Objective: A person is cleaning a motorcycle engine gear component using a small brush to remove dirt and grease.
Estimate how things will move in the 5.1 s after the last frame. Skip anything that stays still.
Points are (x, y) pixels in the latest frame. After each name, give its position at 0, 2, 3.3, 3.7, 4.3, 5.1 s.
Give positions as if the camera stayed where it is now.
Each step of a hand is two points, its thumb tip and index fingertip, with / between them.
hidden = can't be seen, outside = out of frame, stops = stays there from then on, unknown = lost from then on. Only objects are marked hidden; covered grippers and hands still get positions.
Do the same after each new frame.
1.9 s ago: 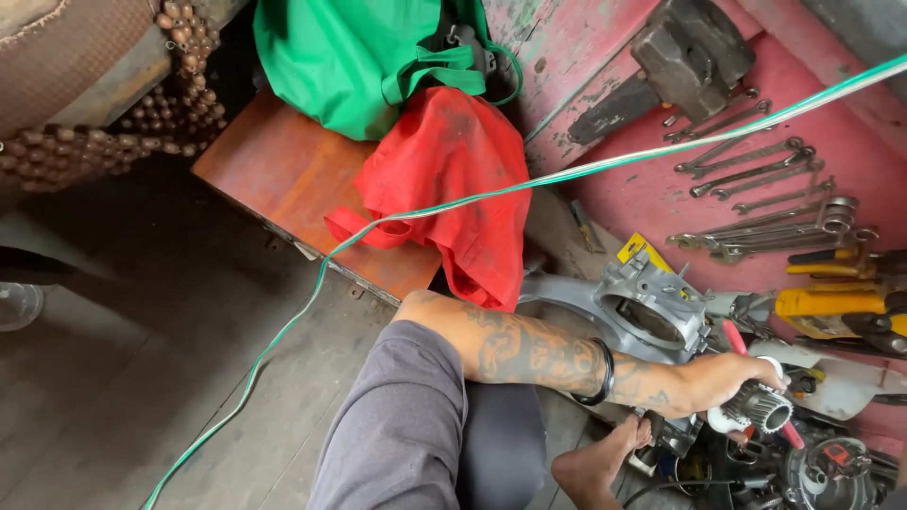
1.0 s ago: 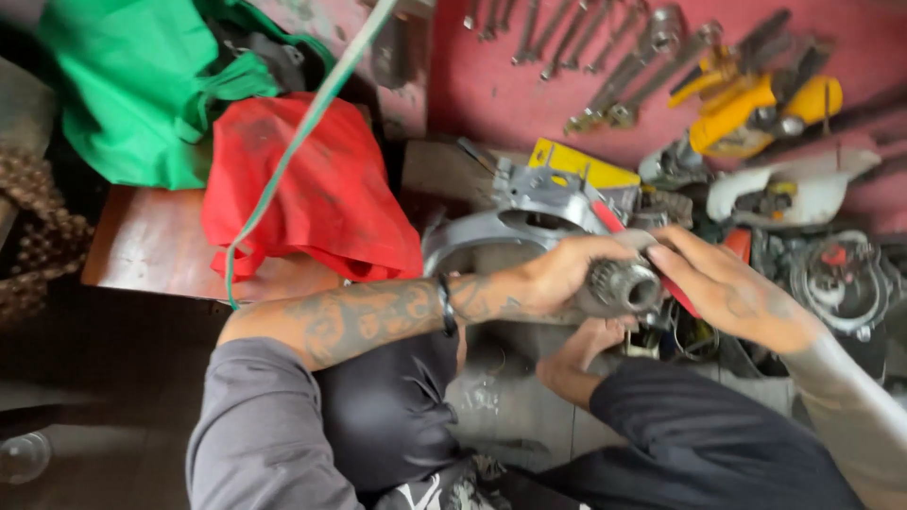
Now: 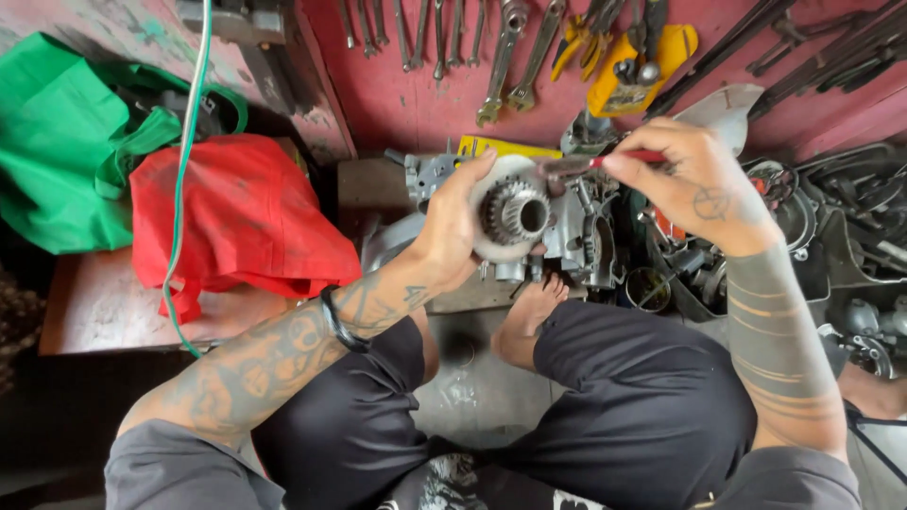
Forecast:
metal gear with round flange: (513, 210) (515, 210) (440, 259) (501, 223) (497, 197) (522, 173)
small red brush: (616, 160) (590, 150) (552, 233) (581, 185) (563, 171) (601, 128)
left hand: (485, 150)/(542, 157) (487, 158)/(548, 173) (393, 216)/(453, 199) (462, 170)/(517, 173) (457, 143)/(527, 139) (493, 122)/(542, 130)
right hand: (619, 163)/(621, 163) (602, 158)/(610, 151) (563, 225)/(570, 213) (606, 173)/(624, 169) (550, 164)/(598, 141) (578, 135)/(621, 125)

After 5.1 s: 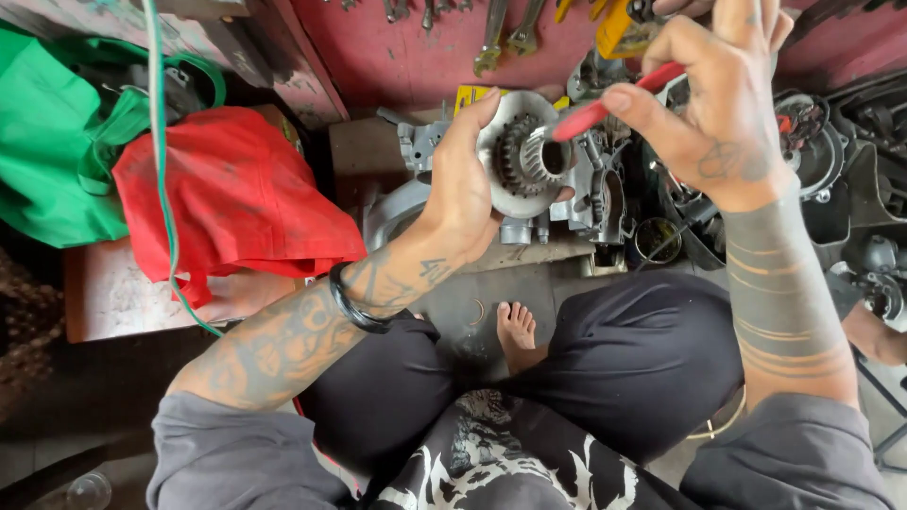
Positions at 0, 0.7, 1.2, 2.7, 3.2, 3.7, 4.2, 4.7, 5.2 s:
metal gear with round flange: (526, 153) (500, 171) (482, 174) (448, 213) (481, 221) (438, 204) (414, 206) (413, 205) (399, 200)
small red brush: (618, 98) (611, 80) (537, 137) (535, 180) (567, 120) (483, 176) (475, 67) (487, 146) (503, 79)
left hand: (490, 94)/(548, 100) (458, 118)/(529, 120) (449, 114)/(521, 116) (415, 163)/(473, 163) (445, 170)/(501, 177) (389, 155)/(453, 134) (361, 159)/(426, 138) (357, 155)/(422, 128) (335, 153)/(413, 123)
right hand: (591, 109)/(643, 91) (586, 93)/(626, 75) (526, 121)/(576, 93) (538, 187)/(563, 159) (552, 132)/(587, 121) (480, 159)/(511, 135) (476, 90)/(500, 68) (481, 120)/(495, 101) (491, 103)/(524, 77)

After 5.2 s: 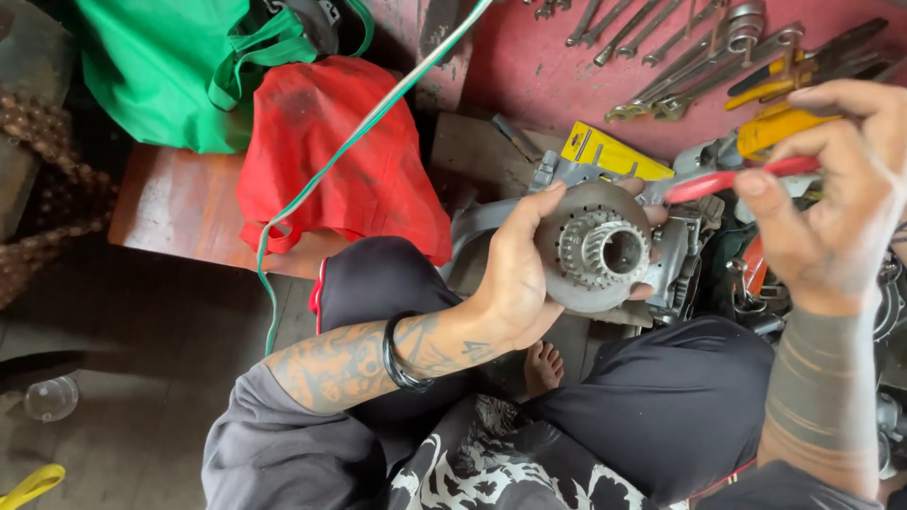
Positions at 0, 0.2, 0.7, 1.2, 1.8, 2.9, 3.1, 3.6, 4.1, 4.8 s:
metal gear with round flange: (595, 248) (598, 256) (609, 263) (596, 261) (605, 264) (601, 265) (602, 268) (605, 267) (598, 267) (595, 265)
small red brush: (740, 177) (690, 255) (762, 196) (687, 266) (682, 262) (667, 250) (683, 243) (700, 211) (658, 259) (654, 261)
left hand: (555, 185)/(636, 184) (563, 193)/(642, 191) (580, 203)/(650, 205) (579, 202)/(641, 211) (588, 206)/(647, 214) (583, 208)/(641, 215) (583, 206)/(639, 220) (585, 209)/(638, 222) (579, 208)/(633, 219) (578, 206)/(622, 221)
right hand: (721, 195)/(757, 182) (690, 242)/(734, 221) (737, 201)/(783, 197) (689, 253)/(744, 241) (685, 251)/(736, 232) (667, 250)/(715, 230) (675, 239)/(728, 223) (684, 230)/(733, 213) (664, 247)/(713, 227) (655, 257)/(700, 234)

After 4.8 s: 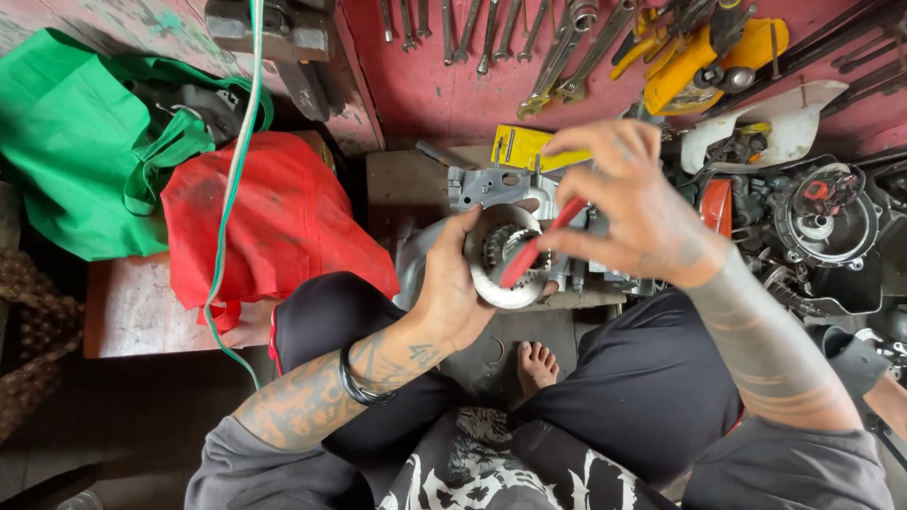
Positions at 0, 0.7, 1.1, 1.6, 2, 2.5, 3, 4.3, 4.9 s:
metal gear with round flange: (506, 256) (506, 256) (509, 254) (507, 258) (511, 260) (507, 262) (516, 270) (521, 316) (540, 292)
small red brush: (544, 239) (549, 217) (569, 179) (546, 248) (567, 188) (581, 210) (582, 250) (605, 291) (604, 323)
left hand: (473, 208)/(520, 210) (471, 209)/(522, 208) (471, 210)/(527, 205) (474, 208)/(530, 204) (475, 211)/(534, 212) (470, 212)/(529, 201) (483, 221)/(540, 213) (485, 277)/(544, 264) (511, 245)/(570, 247)
right hand: (541, 235)/(578, 204) (544, 225)/(579, 195) (555, 202)/(592, 184) (546, 241)/(577, 212) (560, 204)/(588, 184) (576, 204)/(597, 192) (583, 255)/(609, 236) (593, 298)/(627, 274) (603, 320)/(640, 302)

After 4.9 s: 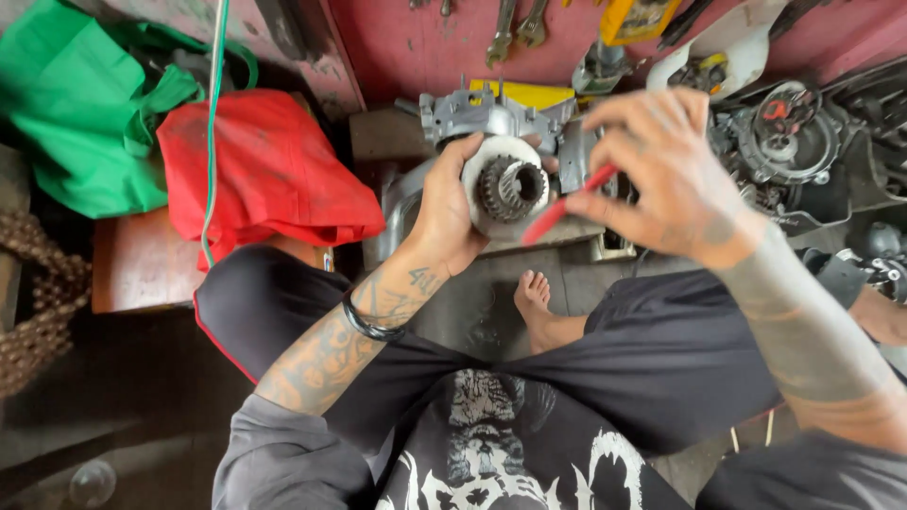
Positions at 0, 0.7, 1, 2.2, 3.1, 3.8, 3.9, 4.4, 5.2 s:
metal gear with round flange: (507, 187) (459, 173) (462, 181) (469, 187) (470, 203) (476, 205) stops
small red brush: (570, 203) (488, 138) (494, 135) (529, 132) (525, 134) (535, 147) (505, 199) (540, 141) (516, 187)
left hand: (473, 136)/(534, 136) (430, 125)/(476, 121) (432, 132)/(474, 137) (443, 151)/(486, 146) (441, 161)/(484, 162) (443, 171)/(491, 167) (445, 171)/(492, 163) (444, 164)/(495, 165) (447, 163)/(498, 162)
right hand: (569, 199)/(605, 174) (479, 132)/(514, 113) (487, 131)/(519, 118) (522, 134)/(549, 131) (513, 142)/(546, 133) (521, 152)/(556, 142) (504, 183)/(535, 168) (526, 155)/(559, 142) (514, 178)/(549, 164)

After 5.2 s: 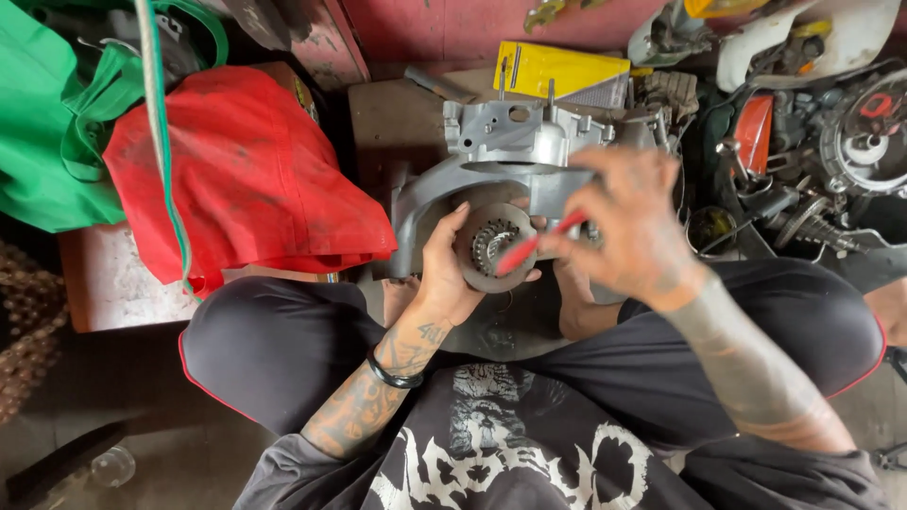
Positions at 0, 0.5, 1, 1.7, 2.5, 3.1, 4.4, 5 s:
small red brush: (541, 241) (561, 200) (542, 240) (544, 224) (576, 184) (560, 201) (548, 231) (537, 251)
right hand: (540, 234)/(581, 213) (550, 207)/(590, 192) (539, 226)/(580, 208) (541, 218)/(586, 200) (560, 189)/(602, 177) (552, 207)/(594, 187) (548, 225)/(589, 208) (537, 238)/(582, 220)

